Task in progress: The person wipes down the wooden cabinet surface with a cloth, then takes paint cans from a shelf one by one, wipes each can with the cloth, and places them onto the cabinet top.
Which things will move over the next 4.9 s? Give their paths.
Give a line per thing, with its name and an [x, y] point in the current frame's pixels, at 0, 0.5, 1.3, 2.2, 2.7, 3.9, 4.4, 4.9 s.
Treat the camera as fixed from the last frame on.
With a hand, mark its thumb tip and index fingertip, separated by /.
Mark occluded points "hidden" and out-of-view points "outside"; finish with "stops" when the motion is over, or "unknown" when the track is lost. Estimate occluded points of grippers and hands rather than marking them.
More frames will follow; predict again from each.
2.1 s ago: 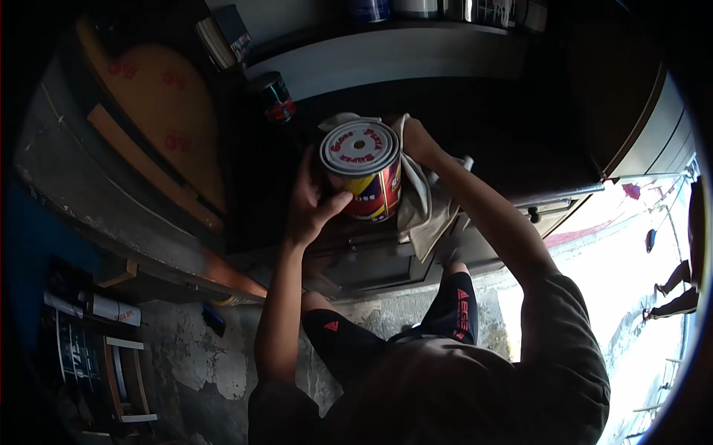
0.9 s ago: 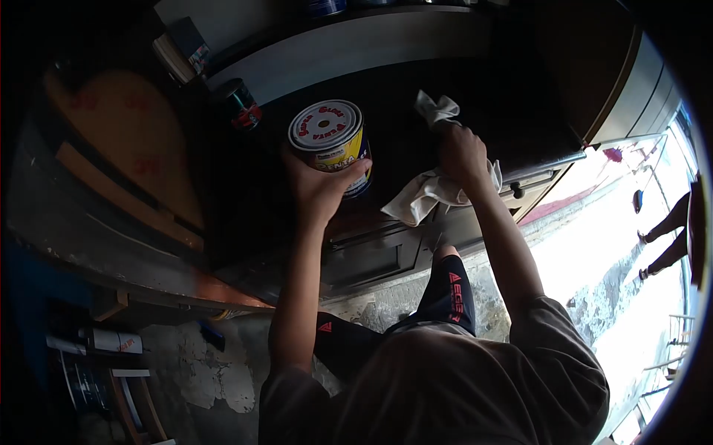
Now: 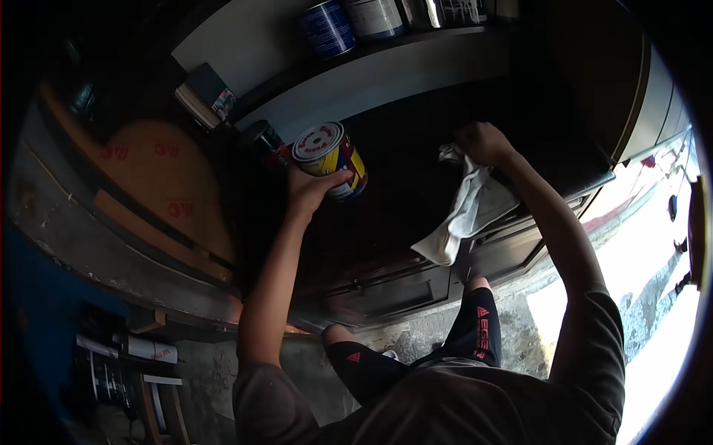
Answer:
yellow and red gloss paint can: [330, 160] [299, 125] [293, 132] stops
white cloth: [462, 208] [469, 198] [466, 192] [439, 226] [356, 158] [409, 155] [390, 129] [389, 130]
open blue and magenta Varclear can: [329, 30] [329, 30] [329, 30] [342, 215] [349, 215] [369, 158] [359, 142] [359, 140]
left hand: [352, 177]/[327, 149] [311, 130]/[273, 129] [356, 43]/[330, 38] [376, 259]/[337, 217] [374, 253]/[325, 216] [374, 163]/[358, 141] [365, 164]/[344, 141] [343, 161]/[327, 133]
right hand: [456, 138]/[463, 148] [466, 130]/[466, 133] [470, 125]/[468, 129] [443, 221]/[453, 182] [362, 162]/[356, 154] [371, 111]/[362, 122] [378, 105]/[368, 119] [390, 90]/[389, 101]

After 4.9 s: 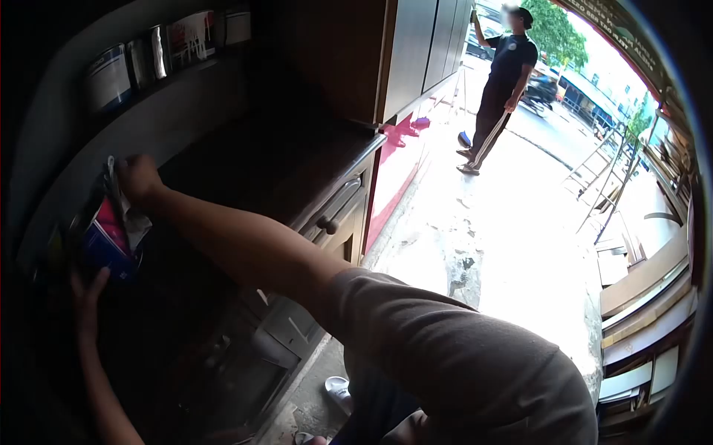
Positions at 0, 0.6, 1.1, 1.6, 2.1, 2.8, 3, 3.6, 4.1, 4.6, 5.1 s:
white cloth: [131, 214] [136, 241] [139, 229] [151, 218] [150, 225] [159, 236] [159, 235] [166, 237] [166, 238] [162, 236] [156, 238]
open blue and magenta Varclear can: [109, 239] [108, 236] [110, 235] [107, 243] [110, 240] [116, 240] [116, 241] [124, 239] [124, 244] [128, 237] [115, 247]
left hand: [99, 270]/[81, 244] [114, 267]/[87, 247] [118, 273]/[88, 238] [113, 282]/[95, 247] [126, 278]/[100, 238] unknown
right hand: [121, 163]/[125, 179] [113, 192]/[118, 198] [114, 190]/[115, 190] [109, 184]/[110, 190] [109, 184]/[110, 193] [113, 211]/[114, 215] [114, 213]/[112, 213] [118, 216]/[115, 211] [121, 219]/[121, 218] [121, 224]/[112, 219] [110, 213]/[114, 215]

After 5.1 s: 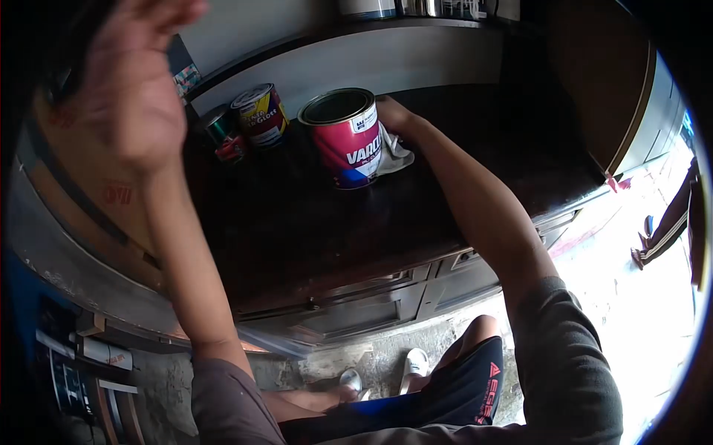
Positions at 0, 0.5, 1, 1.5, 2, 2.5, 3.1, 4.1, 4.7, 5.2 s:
white cloth: [393, 154] [392, 147] [411, 148] [389, 147] [391, 152] [396, 133] [391, 141] [392, 151] [390, 132] [389, 147]
open blue and magenta Varclear can: [344, 138] [344, 134] [361, 141] [339, 130] [339, 137] stops
left hand: [182, 44]/outside [330, 170]/[278, 102] [361, 179]/[352, 128] [340, 156]/[312, 121] [360, 164]/[318, 118] [329, 158]/[311, 126] [349, 163]/[328, 126] [351, 157]/[329, 118] [351, 169]/[331, 128] [350, 168]/[330, 130]
right hand: [357, 108]/[355, 111] [362, 102]/[351, 116] [371, 104]/[360, 115] [373, 105]/[368, 112] [365, 109]/[363, 111] [378, 87]/[367, 98] [367, 98]/[359, 108] [369, 105]/[366, 108] [376, 91]/[368, 92] [372, 96]/[363, 97]

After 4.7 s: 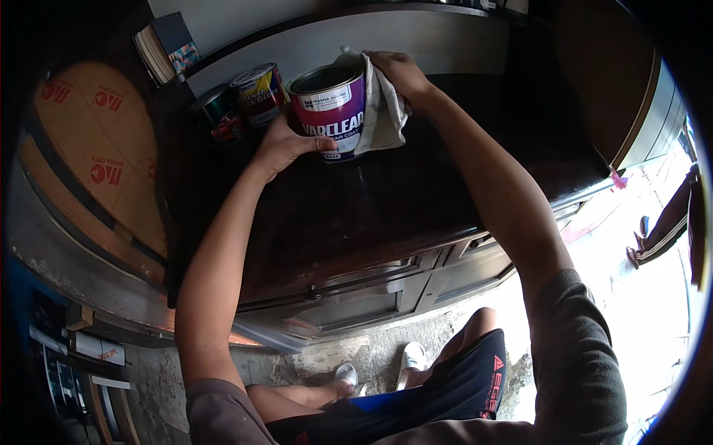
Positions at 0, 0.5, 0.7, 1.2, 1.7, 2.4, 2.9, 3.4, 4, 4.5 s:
white cloth: [382, 111] [381, 127] [390, 125] [392, 119] [396, 131] [402, 131] [400, 132] [389, 124] [379, 127] [379, 127]
open blue and magenta Varclear can: [330, 111] [332, 112] [336, 113] [340, 112] [340, 113] [347, 112] [345, 112] [327, 109] [318, 98] [311, 101]
left hand: [339, 146]/[320, 106] [338, 145]/[319, 109] [337, 144]/[319, 109] [338, 147]/[314, 105] [336, 145]/[312, 103] [337, 146]/[318, 107] [331, 139]/[306, 100] [338, 137]/[313, 96] [314, 141]/[279, 80] [309, 133]/[278, 79]
right hand: [367, 68]/[360, 72] [363, 73]/[354, 77] [359, 77]/[354, 80] [367, 70]/[359, 71] [367, 81]/[361, 87] [367, 91]/[364, 96] [365, 83]/[363, 90] [361, 72]/[353, 78] [349, 72]/[339, 72] [345, 76]/[336, 75]

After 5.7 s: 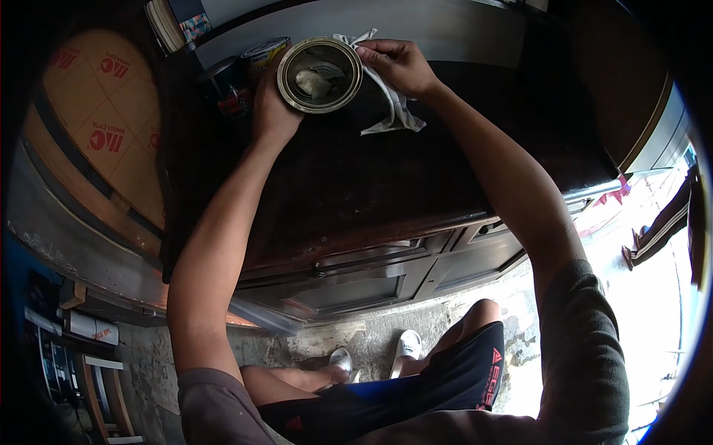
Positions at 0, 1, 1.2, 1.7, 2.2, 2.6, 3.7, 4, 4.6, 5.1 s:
open blue and magenta Varclear can: [321, 77] [319, 76] [320, 73] [341, 71] [334, 74] [343, 86] [316, 63] [327, 56] [322, 42] [322, 42]
left hand: [308, 94]/[292, 50] [314, 97]/[294, 54] [320, 105]/[294, 59] [333, 112]/[311, 59] [341, 115]/[323, 64] [346, 118]/[336, 71] [321, 98]/[316, 87] [324, 90]/[336, 75] outside outside
right hand: [360, 55]/[353, 54] [360, 53]/[353, 53] [360, 53]/[355, 52] [373, 45]/[362, 45] [372, 54]/[364, 55] [369, 39]/[354, 46] [376, 80]/[373, 83] [372, 82]/[365, 81] [378, 83]/[374, 89] [380, 80]/[379, 86]

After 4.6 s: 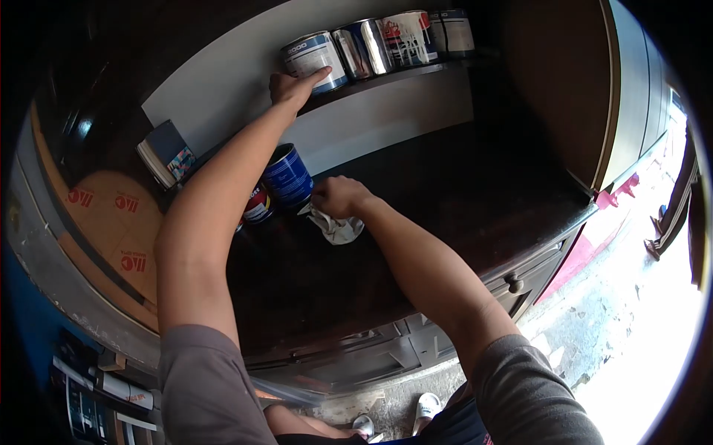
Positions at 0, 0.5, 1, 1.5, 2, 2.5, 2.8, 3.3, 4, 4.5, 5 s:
white cloth: [336, 225] [339, 222] [342, 212] [332, 210] [323, 230] [330, 228] [318, 205] [324, 210] [342, 215] [340, 214] [342, 222]
white and blue Nippon Paint can: [315, 63] [304, 70] [257, 227] [273, 234] [277, 231] [283, 231] [282, 226] [283, 232] stops
left hand: [328, 74]/[299, 77] [329, 85]/[306, 90] [276, 256]/[256, 225] [283, 271]/[277, 233] [280, 269]/[268, 228] [275, 263]/[265, 229] [270, 256]/[265, 230] [284, 258]/[271, 228] [282, 263]/[282, 236] [290, 263]/[276, 230] [295, 264]/[282, 230]
right hand: [321, 201]/[323, 203] [324, 196]/[328, 199] [334, 188]/[337, 189] [317, 177]/[322, 180] [292, 199]/[292, 210] [296, 202]/[297, 207] [300, 176]/[294, 179] [297, 180]/[296, 183] [305, 185]/[307, 192] [307, 184]/[309, 189] [307, 191]/[309, 197]

